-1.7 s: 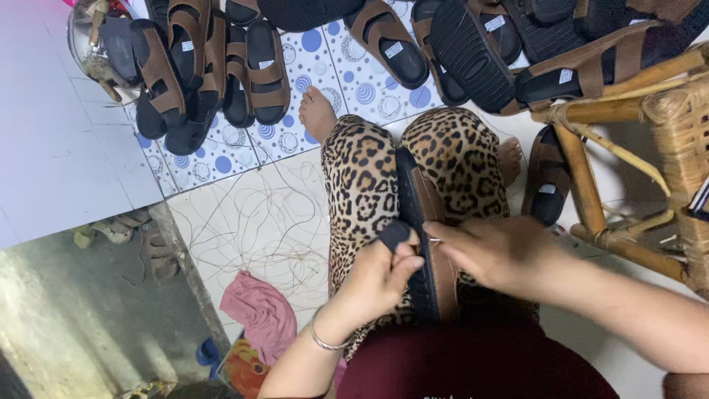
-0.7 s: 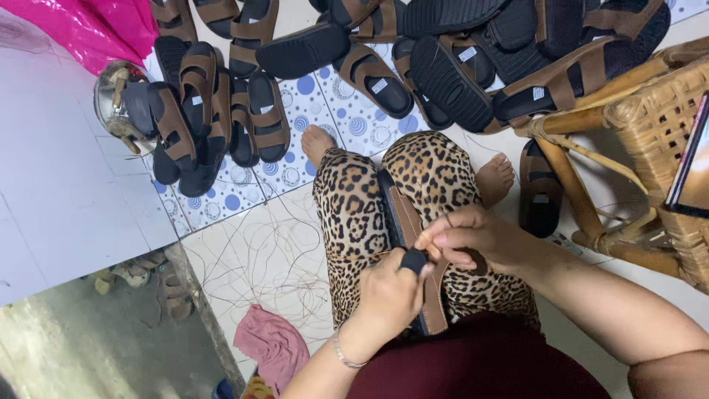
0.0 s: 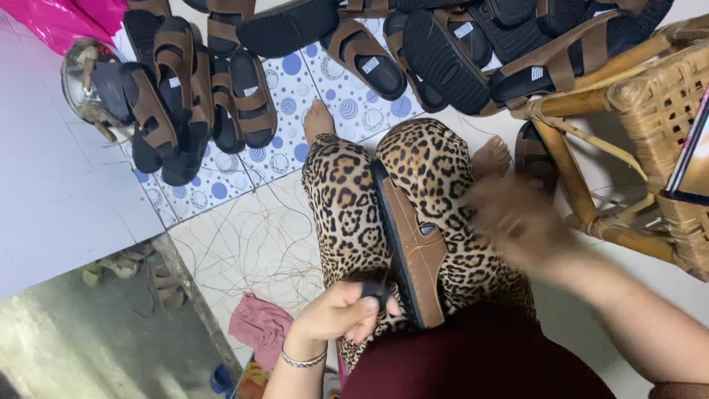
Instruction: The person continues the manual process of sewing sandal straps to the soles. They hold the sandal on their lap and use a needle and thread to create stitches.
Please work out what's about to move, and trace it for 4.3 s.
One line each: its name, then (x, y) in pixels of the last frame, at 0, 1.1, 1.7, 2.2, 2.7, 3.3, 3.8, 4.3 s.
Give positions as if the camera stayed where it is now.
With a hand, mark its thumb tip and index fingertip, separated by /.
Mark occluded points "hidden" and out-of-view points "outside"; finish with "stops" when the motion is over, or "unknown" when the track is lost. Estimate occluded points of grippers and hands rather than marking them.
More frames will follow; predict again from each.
metal stitching awl: hidden (419, 242) (410, 237) (421, 241) (452, 241) hidden hidden hidden
thin brown sewing thread: (415, 249) (404, 246) (391, 249) (382, 252) (369, 247) (410, 234) (410, 244) (406, 233)
left hand: (374, 298)/(395, 305) (397, 278)/(372, 216) (409, 278)/(380, 211) (376, 260)/(373, 253) (339, 242)/(319, 216) (374, 273)/(373, 273) (307, 201)/(319, 179) (259, 171)/(270, 180)
right hand: (520, 197)/(499, 184) (450, 258)/(419, 238) (434, 251)/(416, 236) (430, 254)/(414, 226) (441, 263)/(443, 268) (677, 138)/(626, 142) (470, 271)/(452, 253) (469, 183)/(478, 195)

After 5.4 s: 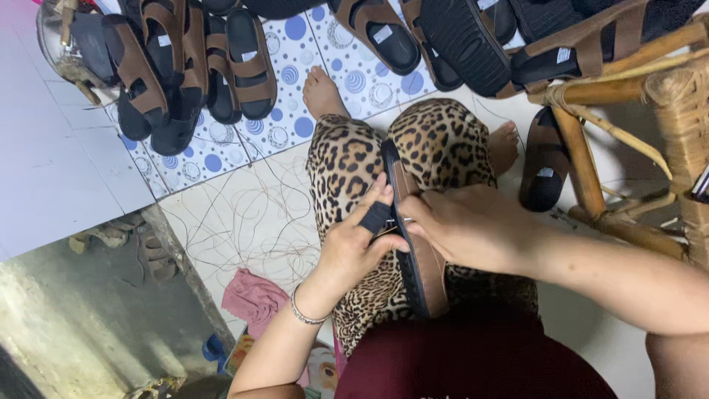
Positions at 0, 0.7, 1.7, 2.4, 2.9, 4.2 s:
brown strap sandal with black sole: (417, 238) (424, 242) (432, 241) (425, 242) stops
metal stitching awl: (408, 222) hidden outside (500, 281) hidden (428, 229)
thin brown sewing thread: (388, 231) (402, 231) (556, 195) (411, 242) (411, 219) (404, 232)
left hand: (411, 254)/(395, 195) (383, 238)/(378, 211) (444, 275)/(407, 228) (306, 143)/(329, 129) (312, 203)/(293, 172) (407, 258)/(397, 215)
right hand: (418, 236)/(414, 222) (520, 225)/(488, 199) (488, 226)/(506, 234) (467, 289)/(460, 296) (512, 218)/(473, 178) (435, 243)/(418, 218)

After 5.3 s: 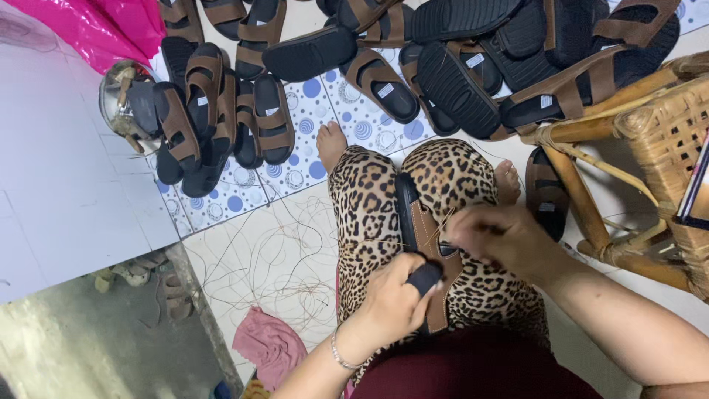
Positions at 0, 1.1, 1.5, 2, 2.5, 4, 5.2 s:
metal stitching awl: (487, 229) hidden hidden hidden (435, 241) (419, 240) (689, 103)
thin brown sewing thread: (427, 242) (408, 255) (433, 257) (421, 234) (416, 243) (400, 245) (427, 236)
left hand: (437, 288)/(428, 275) (394, 276)/(401, 293) (350, 203)/(356, 192) (287, 161)/(291, 173) (410, 270)/(388, 198) (403, 254)/(399, 243) (388, 266)/(390, 274)
right hand: (460, 232)/(455, 245) (663, 112)/(659, 102) (479, 288)/(470, 289) (499, 202)/(493, 199) (463, 264)/(436, 238) (442, 256)/(421, 224) (661, 93)/(651, 117)

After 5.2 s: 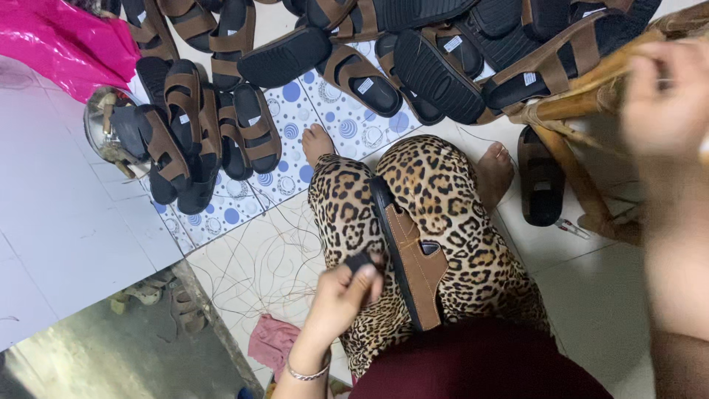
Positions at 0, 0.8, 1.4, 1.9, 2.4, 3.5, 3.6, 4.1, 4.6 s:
brown strap sandal with black sole: (411, 255) (411, 255) (408, 255) (406, 249) (408, 252) (397, 244) stops
metal stitching awl: (662, 78) (453, 223) (413, 242) (402, 237) (407, 240) (458, 224) (487, 199) (626, 82) (469, 266)
thin brown sewing thread: (410, 242) (402, 237) (408, 250) (414, 261) (385, 247) (405, 237) (411, 241) (408, 239) (371, 221)
left hand: (374, 276)/(378, 284) (277, 149)/(295, 151) (397, 271)/(367, 205) (401, 264)/(369, 202) (380, 253)/(382, 247) (421, 262)/(416, 273) (425, 264)/(421, 262) (372, 274)/(389, 281) (302, 164)/(323, 152)
right hand: (633, 70)/(626, 95) (429, 224)/(425, 240) (447, 254)/(415, 239) (427, 250)/(415, 240) (423, 254)/(401, 228) (436, 244)/(434, 255) (435, 252)/(415, 256) (581, 90)/(575, 87) (437, 277)/(429, 281)

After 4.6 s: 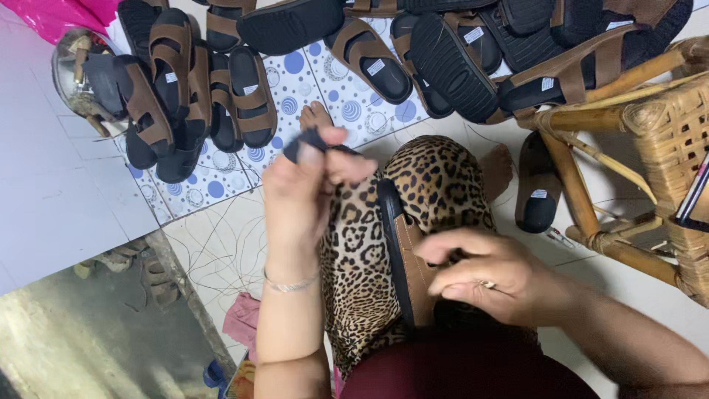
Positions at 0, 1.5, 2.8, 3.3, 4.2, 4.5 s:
metal stitching awl: (485, 284) (417, 231) hidden hidden hidden (417, 232)
thin brown sewing thread: (388, 227) hidden (413, 245) (394, 256) (404, 219) (399, 223)
left hand: (320, 157)/(343, 145) (407, 264)/(382, 193) (419, 289)/(414, 291) (380, 290)/(400, 291) (265, 178)/(251, 169) (399, 261)/(382, 190)
right hand: (450, 292)/(440, 293) (460, 252)/(414, 232) (449, 264)/(437, 274) (620, 128)/(606, 132) (496, 198)/(492, 209) (447, 254)/(420, 230)

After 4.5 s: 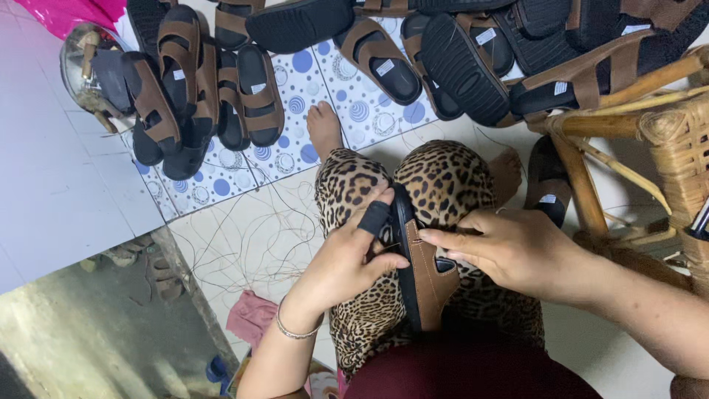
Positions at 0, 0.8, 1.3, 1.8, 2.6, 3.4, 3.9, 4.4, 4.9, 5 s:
metal stitching awl: (425, 239) (431, 237) (552, 231) (464, 252) hidden (490, 264) (451, 244) (423, 229) stops
thin brown sewing thread: (408, 231) (394, 242) (421, 243) (406, 231) (420, 236) (390, 203) (402, 217) (411, 229) (396, 234) (393, 235)
left hand: (407, 270)/(392, 197) (378, 261)/(367, 259) (383, 252)/(379, 232) (369, 250)/(367, 229) (377, 256)/(382, 244) (318, 106)/(339, 99) (283, 181)/(268, 175) (406, 266)/(392, 197) (414, 258)/(394, 195) (414, 260)/(395, 195)
right hand: (456, 263)/(429, 239) (437, 259)/(423, 220) (523, 240)/(491, 196) (452, 282)/(454, 259) (481, 245)/(458, 242) (451, 263)/(450, 273) (510, 192)/(510, 192) (463, 249)/(427, 231) (465, 240)/(426, 223) (435, 242)/(416, 217)

